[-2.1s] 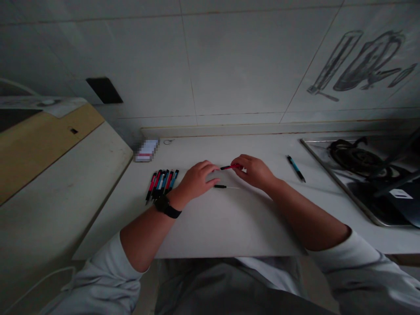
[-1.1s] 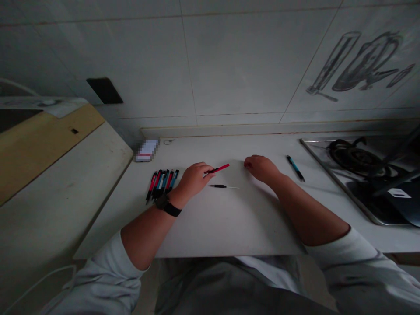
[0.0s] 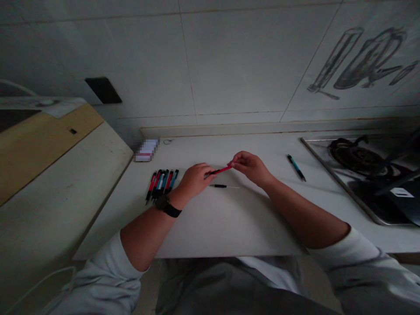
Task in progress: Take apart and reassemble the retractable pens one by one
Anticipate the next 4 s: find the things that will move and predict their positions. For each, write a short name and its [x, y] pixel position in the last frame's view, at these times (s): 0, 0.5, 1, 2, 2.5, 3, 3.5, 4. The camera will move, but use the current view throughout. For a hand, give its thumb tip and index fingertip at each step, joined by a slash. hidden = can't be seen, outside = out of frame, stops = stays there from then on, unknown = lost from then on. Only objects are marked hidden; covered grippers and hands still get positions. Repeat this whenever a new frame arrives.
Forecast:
red retractable pen barrel: [222, 170] [222, 168] [222, 168] [242, 154] [238, 161] [237, 162] [231, 172] [230, 172]
black pen grip with white refill: [220, 186] [220, 186] [220, 186] [221, 186] [216, 166] [216, 167] [220, 171] [220, 172]
left hand: [215, 176]/[216, 175] [215, 175]/[216, 174] [216, 175]/[215, 175] [218, 188]/[218, 185] [212, 171]/[212, 169] [211, 171]/[211, 170] [215, 173]/[216, 172] [215, 173]/[216, 176]
right hand: [230, 165]/[234, 163] [231, 164]/[235, 163] [230, 166]/[233, 165] [241, 152]/[241, 151] [236, 162]/[232, 162] [235, 163]/[231, 163] [229, 172]/[224, 171] [228, 172]/[224, 172]

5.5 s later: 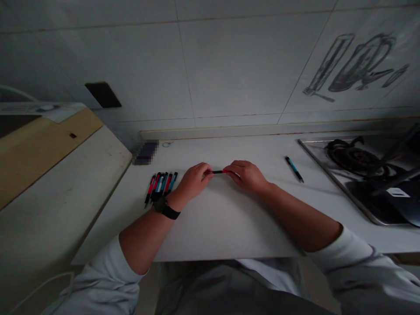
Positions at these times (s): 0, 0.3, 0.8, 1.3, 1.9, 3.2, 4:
red retractable pen barrel: [228, 172] [228, 173] [228, 173] [228, 172] [227, 174] [241, 164] [243, 161]
black pen grip with white refill: [218, 171] [218, 172] [218, 172] [218, 172] [218, 173] [241, 175] [242, 172]
left hand: [213, 174]/[212, 175] [212, 172]/[212, 177] [212, 173]/[212, 177] [212, 173]/[213, 175] [213, 173]/[212, 177] [218, 180]/[217, 181] [219, 181]/[217, 184]
right hand: [227, 173]/[223, 172] [227, 173]/[223, 173] [227, 173]/[223, 173] [228, 173]/[223, 172] [227, 174]/[222, 174] [241, 153]/[240, 148] [244, 151]/[243, 145]

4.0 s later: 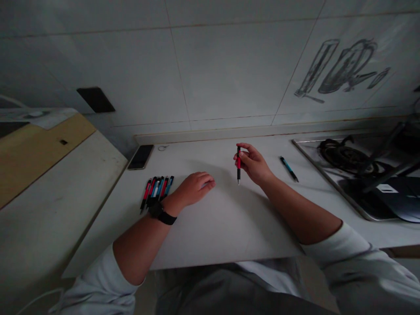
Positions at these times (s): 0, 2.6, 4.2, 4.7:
red retractable pen barrel: [238, 163] hidden [285, 169] hidden

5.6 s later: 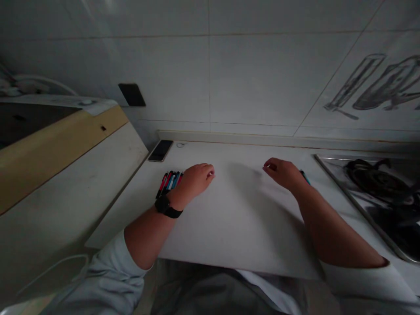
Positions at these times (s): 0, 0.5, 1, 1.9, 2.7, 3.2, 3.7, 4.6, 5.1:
blue retractable pen barrel: [184, 183] [183, 183] [199, 182] [230, 181] [232, 181] [233, 180] stops
left hand: [212, 176]/[212, 176] [187, 177]/[181, 179] unknown
right hand: [266, 169]/[266, 169] [248, 182]/[247, 182] [247, 183]/[246, 182] [240, 184]/[239, 184] [237, 184]/[234, 187] [238, 182]/[235, 185] stops

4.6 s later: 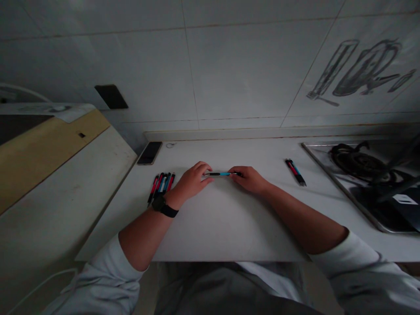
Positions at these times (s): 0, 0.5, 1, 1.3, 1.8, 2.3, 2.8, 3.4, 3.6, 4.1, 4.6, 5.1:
blue retractable pen barrel: [226, 174] [227, 174] [235, 169] [244, 168] [247, 166] [251, 163] [253, 169] [250, 167] stops
thin white ink refill: hidden hidden [223, 172] [225, 172] [224, 173] [224, 173] [225, 173] [225, 173] [225, 173] [225, 173] [228, 168] [234, 164]
right hand: [231, 176]/[228, 178] [231, 176]/[228, 177] [239, 172]/[234, 172] [248, 169]/[244, 168] [250, 166]/[247, 166] [256, 162]/[252, 162] [255, 165]/[250, 164] [247, 173]/[244, 163] [244, 171]/[242, 164] [242, 169]/[239, 166] [240, 167]/[238, 169] [247, 162]/[245, 164]

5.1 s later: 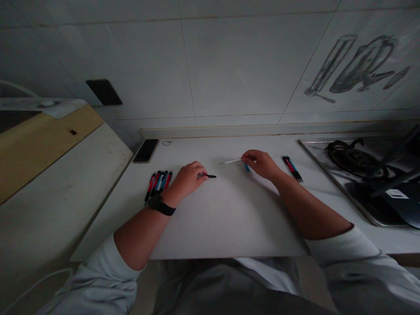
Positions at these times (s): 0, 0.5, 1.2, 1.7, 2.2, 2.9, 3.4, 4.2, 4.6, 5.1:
black pen grip section: [211, 176] [212, 177] [212, 177] [212, 177] [212, 177] [211, 176] [219, 171] [218, 172] [217, 173] [225, 166]
thin white ink refill: [232, 161] [223, 169] [236, 153] [233, 164] [232, 163] [230, 161] [229, 160] [229, 160] [229, 160] hidden
small metal pen spring: [222, 164] [213, 172] [210, 170] [213, 170] [221, 162] [222, 163] [222, 163] [222, 163] [222, 163] hidden
left hand: [206, 177]/[206, 175] [211, 174]/[210, 174] [208, 173]/[208, 174] [211, 171]/[211, 172] [219, 164]/[218, 165] [206, 178]/[206, 177] [214, 173]/[215, 171] [211, 170]/[212, 175] [213, 169]/[210, 176] [203, 164]/[203, 168]
right hand: [244, 159]/[242, 161] [234, 166]/[233, 168] [248, 147]/[249, 151] [232, 150]/[231, 154] [231, 152]/[231, 152] [228, 171]/[223, 169] [223, 174]/[219, 175] [221, 173]/[220, 178] [221, 172]/[220, 176] [226, 169]/[225, 166]

